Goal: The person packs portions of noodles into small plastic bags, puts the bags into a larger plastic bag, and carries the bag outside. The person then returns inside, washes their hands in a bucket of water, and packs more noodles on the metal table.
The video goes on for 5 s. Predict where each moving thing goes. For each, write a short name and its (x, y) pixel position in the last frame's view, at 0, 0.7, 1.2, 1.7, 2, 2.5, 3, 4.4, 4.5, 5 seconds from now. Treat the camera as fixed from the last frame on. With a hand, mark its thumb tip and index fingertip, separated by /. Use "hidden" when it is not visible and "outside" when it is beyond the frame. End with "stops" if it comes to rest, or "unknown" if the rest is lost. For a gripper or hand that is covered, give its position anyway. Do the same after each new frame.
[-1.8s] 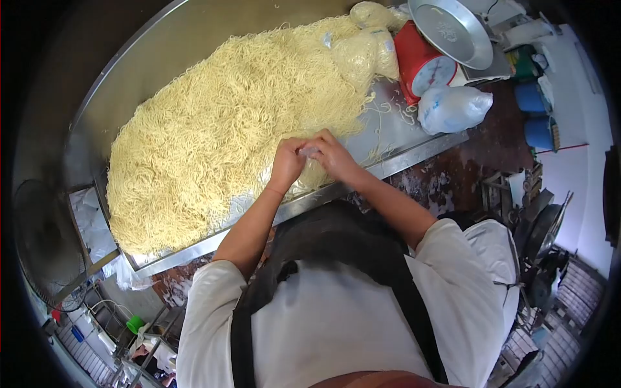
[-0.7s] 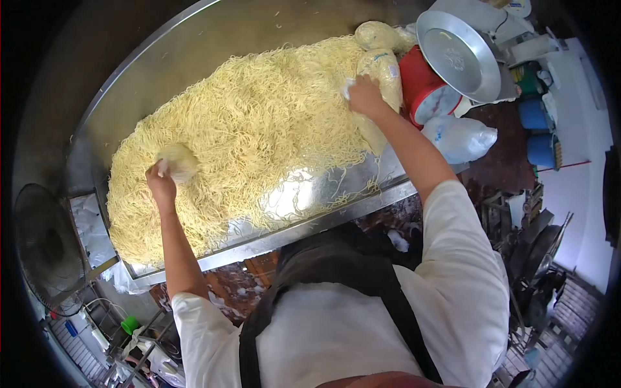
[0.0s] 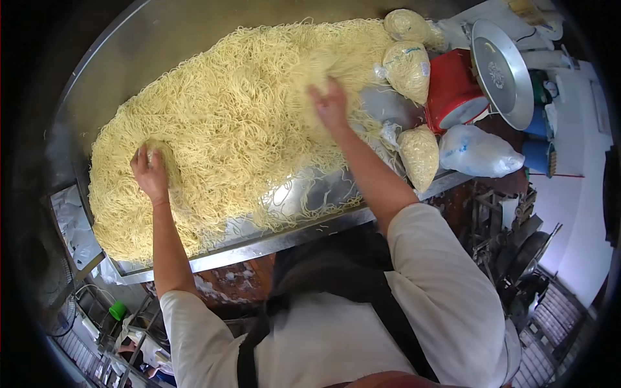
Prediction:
small clear bag of noodles: (161, 163) (158, 159) (156, 153) (157, 156) (159, 153) (158, 154) (158, 153) (156, 150) stops
pile of loose yellow noodles: (233, 128) (246, 118) (204, 139) (236, 131) (225, 135) (251, 131) (210, 140) (218, 140) (209, 141) (202, 145)
right hand: (308, 89)/(322, 78) (346, 36)/(370, 23) (290, 68)/(287, 62) (349, 51)/(364, 43) (338, 84)/(327, 83) (350, 98)/(364, 90) (284, 92)/(276, 84) (291, 59)/(290, 53) (247, 68)/(245, 63) (284, 35)/(286, 26)

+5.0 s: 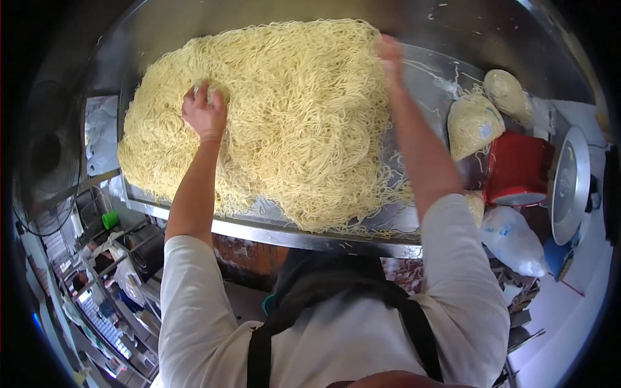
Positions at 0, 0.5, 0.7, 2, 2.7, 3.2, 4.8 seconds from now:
small clear bag of noodles: (213, 96) (198, 102) (196, 102) (202, 101) stops
pile of loose yellow noodles: (267, 118) (263, 119) (257, 111) (236, 135) (255, 125) (259, 122) (258, 112)
right hand: (391, 42)/(396, 34) (354, 129)/(363, 100) (328, 99)/(330, 75) (277, 121)/(284, 74) (333, 139)/(342, 105) (310, 129)/(304, 94) (327, 122)/(336, 102)

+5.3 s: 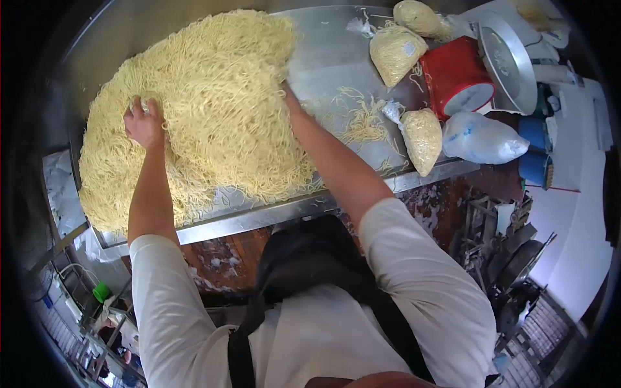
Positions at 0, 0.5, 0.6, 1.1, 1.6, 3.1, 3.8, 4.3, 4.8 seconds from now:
small clear bag of noodles: (148, 109) (149, 112) (148, 112) (148, 112) (147, 116) (149, 124) (193, 49) (375, 9) (375, 9)
small clear bag of noodles: (422, 139) (422, 139) (422, 139) (422, 139) (422, 139) (422, 139) (422, 139) (419, 135) (435, 60)
pile of loose yellow noodles: (194, 116) (199, 126) (196, 123) (198, 129) (192, 130) stops
left hand: (150, 99)/(137, 96) (153, 102)/(140, 98) (156, 104)/(143, 99) (153, 103)/(140, 99) (153, 106)/(138, 99) (132, 122)/(130, 117) (136, 35)/(139, 23) (379, 81)/(371, 81) (431, 72)/(413, 57)
right hand: (293, 83)/(292, 72) (291, 110)/(289, 101) (265, 127)/(267, 109) (299, 116)/(311, 98) (332, 83)/(343, 72) (284, 150)/(287, 144) (340, 136)/(340, 113) (423, 125)/(444, 119) (457, 94)/(461, 81)

